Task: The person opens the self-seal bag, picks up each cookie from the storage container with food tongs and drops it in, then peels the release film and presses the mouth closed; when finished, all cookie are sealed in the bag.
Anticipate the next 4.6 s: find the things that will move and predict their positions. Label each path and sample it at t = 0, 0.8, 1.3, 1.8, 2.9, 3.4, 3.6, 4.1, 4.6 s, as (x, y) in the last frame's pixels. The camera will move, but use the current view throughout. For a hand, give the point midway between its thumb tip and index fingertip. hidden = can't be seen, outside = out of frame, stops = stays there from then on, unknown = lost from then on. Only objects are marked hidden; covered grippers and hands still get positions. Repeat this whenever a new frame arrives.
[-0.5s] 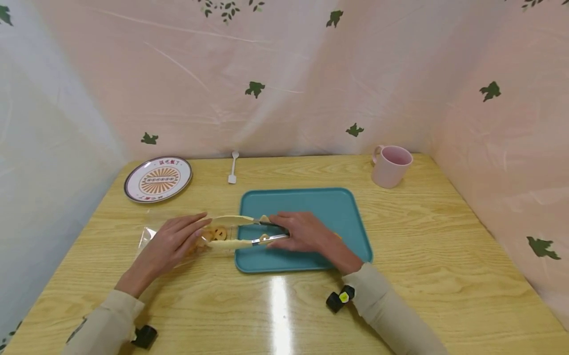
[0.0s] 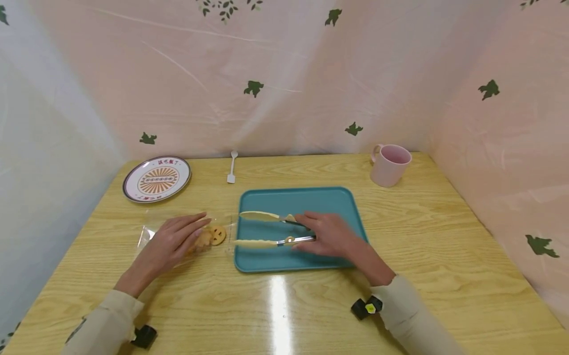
yellow-tipped metal food tongs: (279, 231) (349, 237) (368, 248) (371, 250) (370, 251) (368, 250) (367, 249) (348, 241) (318, 233)
flower-shaped cookie: (332, 237) (332, 237) (332, 237) (332, 237) (332, 237) (328, 238) (326, 237) (309, 230) (277, 226)
right hand: (295, 234) (362, 245) (382, 257) (387, 259) (386, 261) (383, 259) (381, 258) (363, 247) (332, 236)

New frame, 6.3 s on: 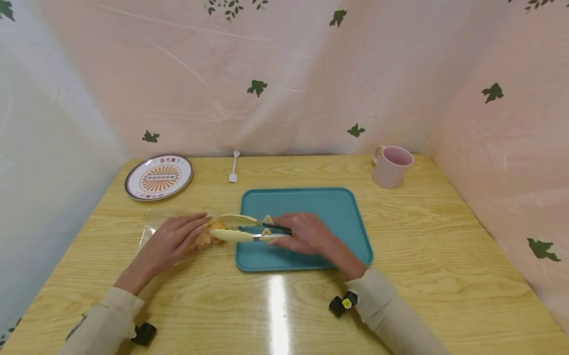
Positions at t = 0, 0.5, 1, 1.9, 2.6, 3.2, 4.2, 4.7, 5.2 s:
flower-shaped cookie: (217, 229) (214, 228) (214, 229) (215, 229) (212, 230) (213, 230) (225, 247) stops

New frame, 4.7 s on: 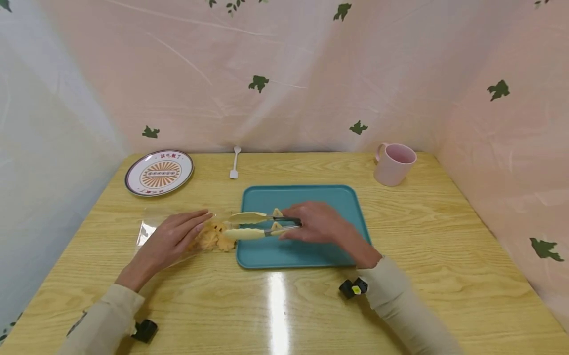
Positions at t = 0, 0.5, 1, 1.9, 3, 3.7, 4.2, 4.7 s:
yellow-tipped metal food tongs: (268, 225) (264, 228) (261, 229) (261, 226) (253, 224) (252, 228) (257, 228) (260, 232)
flower-shaped cookie: (226, 244) (226, 244) (226, 242) (223, 241) (211, 236) stops
right hand: (281, 227) (280, 231) (279, 232) (279, 231) (266, 230) (266, 235) (273, 237) (279, 238)

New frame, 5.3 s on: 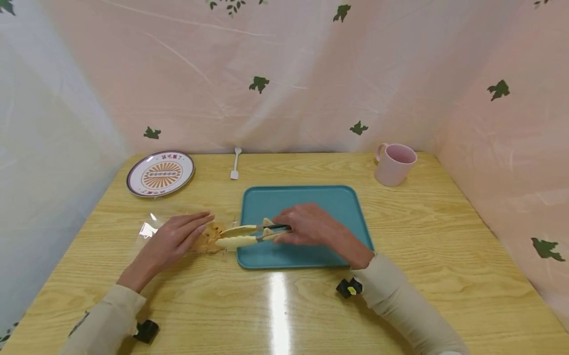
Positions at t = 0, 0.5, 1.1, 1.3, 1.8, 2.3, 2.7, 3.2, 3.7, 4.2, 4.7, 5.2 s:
yellow-tipped metal food tongs: (259, 234) (256, 226) (251, 228) (249, 229) (252, 228) (261, 224) (288, 216) (347, 206) (389, 208) (411, 223) (411, 229) (412, 230)
right hand: (279, 238) (272, 230) (265, 234) (264, 234) (268, 233) (277, 230) (303, 219) (356, 217) (396, 229) (416, 244) stops

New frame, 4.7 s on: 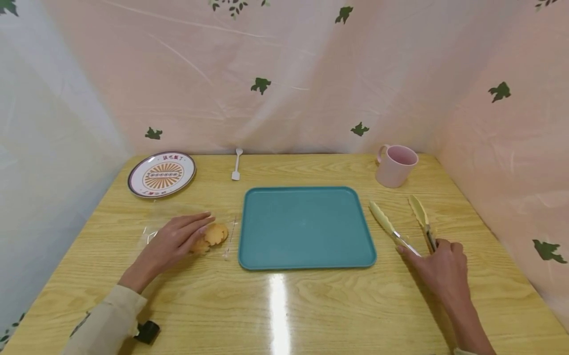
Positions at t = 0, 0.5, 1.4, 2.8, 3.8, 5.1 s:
yellow-tipped metal food tongs: (413, 231) (413, 231) (418, 242) stops
right hand: (420, 246) (420, 248) (364, 232) (217, 252) (218, 252) (225, 244)

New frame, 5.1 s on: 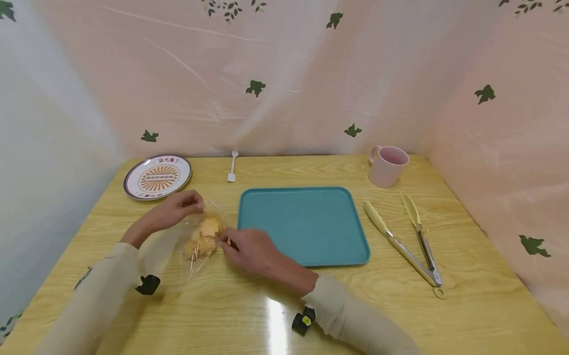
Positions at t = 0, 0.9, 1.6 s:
clear self-seal plastic bag: (194, 241) (207, 215) (241, 199)
left hand: (204, 207) (171, 186) (207, 174)
right hand: (221, 244) (245, 206) (279, 187)

